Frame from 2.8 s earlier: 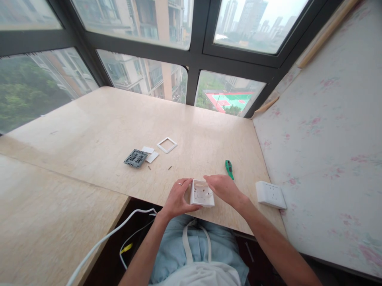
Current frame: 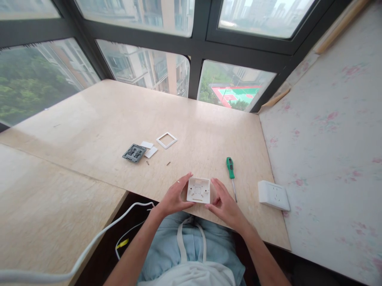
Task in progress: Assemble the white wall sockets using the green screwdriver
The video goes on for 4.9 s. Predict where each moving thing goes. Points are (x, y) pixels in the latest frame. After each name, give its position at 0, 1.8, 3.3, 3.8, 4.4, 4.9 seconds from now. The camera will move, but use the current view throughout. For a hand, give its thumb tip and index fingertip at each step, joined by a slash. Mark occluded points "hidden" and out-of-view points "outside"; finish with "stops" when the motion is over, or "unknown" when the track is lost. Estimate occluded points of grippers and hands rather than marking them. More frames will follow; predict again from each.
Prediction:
white square mounting box: (199, 191) (192, 200) (198, 191) stops
dark grey socket module: (134, 153) (131, 155) (198, 189) stops
left hand: (193, 203)/(192, 174) (195, 205)/(195, 191) (194, 203)/(190, 172) (196, 204)/(192, 174) stops
right hand: (209, 204)/(210, 180) (134, 165)/(135, 143) (202, 204)/(204, 171) (204, 205)/(204, 175) (206, 204)/(206, 177) (206, 204)/(207, 177)

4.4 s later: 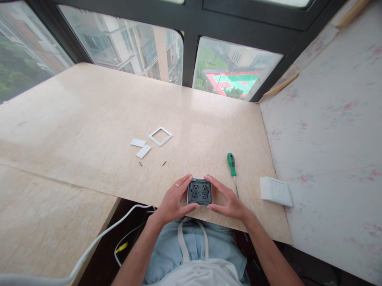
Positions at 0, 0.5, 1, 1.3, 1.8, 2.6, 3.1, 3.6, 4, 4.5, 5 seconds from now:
right hand: (208, 207)/(207, 178) (208, 207)/(208, 178) (208, 207)/(207, 178) (208, 207)/(208, 178) (207, 206)/(206, 181) (207, 205)/(202, 184) (207, 205)/(205, 183) (208, 205)/(204, 187) (208, 206)/(206, 187) (199, 200)/(194, 187) (206, 203)/(210, 177)

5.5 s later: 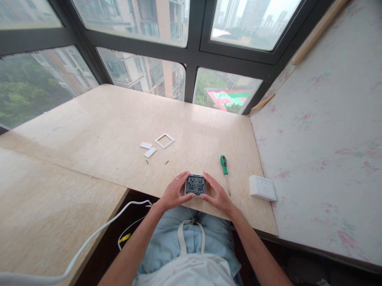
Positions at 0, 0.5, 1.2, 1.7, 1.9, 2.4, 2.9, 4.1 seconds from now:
left hand: (194, 194)/(190, 172) (194, 194)/(190, 171) (194, 195)/(191, 171) (193, 195)/(190, 171) (193, 195)/(190, 171) (194, 197)/(189, 170) (194, 196)/(191, 170) (166, 164)/(165, 156)
right hand: (201, 196)/(202, 175) (201, 198)/(203, 175) (201, 197)/(203, 175) (200, 197)/(204, 174) (201, 197)/(204, 175) (201, 198)/(205, 175) (205, 197)/(208, 175) (209, 199)/(213, 178)

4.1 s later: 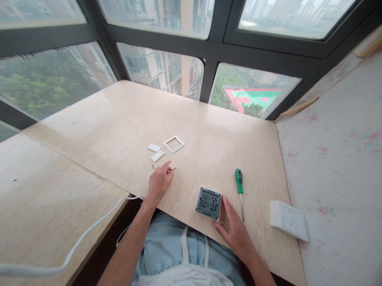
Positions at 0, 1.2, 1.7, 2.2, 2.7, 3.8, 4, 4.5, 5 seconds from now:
small metal screw: (173, 169) (203, 189) (204, 194) (205, 196) (206, 199) (205, 199) (204, 199) (204, 200) hidden
left hand: (172, 172)/(172, 162) (199, 189)/(202, 188) (200, 195)/(203, 193) (200, 196)/(205, 196) (202, 200)/(207, 200) (201, 200)/(206, 199) (200, 199)/(206, 196) (200, 200)/(207, 195) (199, 200)/(209, 192)
right hand: (217, 220)/(224, 197) (213, 218)/(222, 192) (211, 216)/(213, 195) (211, 215)/(212, 196) (211, 215)/(213, 196) (211, 215)/(215, 194) stops

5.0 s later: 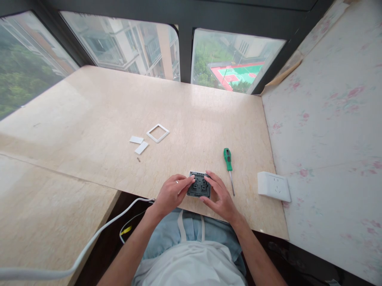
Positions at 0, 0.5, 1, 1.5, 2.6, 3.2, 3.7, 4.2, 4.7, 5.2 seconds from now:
white square mounting box: (199, 185) (199, 186) (199, 186) (199, 185) (198, 186) (198, 187) (197, 191) (185, 195) (197, 189) (197, 187)
dark grey socket module: (200, 185) (200, 185) (200, 185) (200, 184) (199, 185) (198, 186) (197, 189) (186, 195) (197, 188) (198, 186)
small metal screw: (138, 159) (138, 159) (138, 159) (138, 159) (138, 159) (138, 159) (138, 159) (147, 163) (158, 168) (207, 180)
left hand: (188, 184)/(197, 176) (189, 187)/(194, 184) (189, 188)/(193, 181) (190, 189)/(195, 182) (197, 197)/(194, 172) (198, 198)/(197, 173) (200, 199)/(197, 179) (196, 198)/(197, 181) (200, 200)/(197, 175) (198, 197)/(197, 173)

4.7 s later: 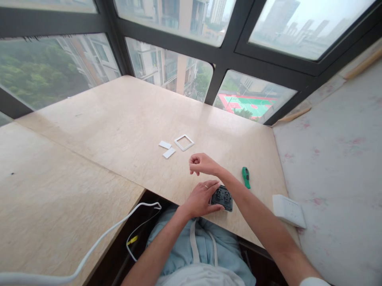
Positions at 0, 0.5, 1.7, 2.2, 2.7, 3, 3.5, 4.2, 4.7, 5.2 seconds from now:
small metal screw: (190, 172) (236, 191) (230, 197) (231, 199) hidden hidden hidden hidden hidden hidden
green-handled screwdriver: (247, 183) (247, 183) (247, 183) (247, 183) (247, 183) (247, 183) (247, 183) (247, 184) (260, 181) (271, 194)
left hand: (224, 210)/(222, 185) (222, 207)/(222, 184) (220, 206)/(222, 184) (220, 206)/(222, 184) (222, 205)/(222, 183) (223, 210)/(221, 181) (224, 207)/(218, 175) (224, 212)/(223, 178) (225, 211)/(223, 180) (225, 208)/(223, 182)
right hand: (192, 169)/(192, 169) (243, 188)/(240, 185) (236, 201)/(228, 196) (236, 203)/(231, 198) (245, 200)/(241, 196) (247, 203)/(243, 200) (252, 201)/(248, 198) (246, 173)/(250, 168) (266, 172)/(267, 166) (282, 197)/(292, 185)

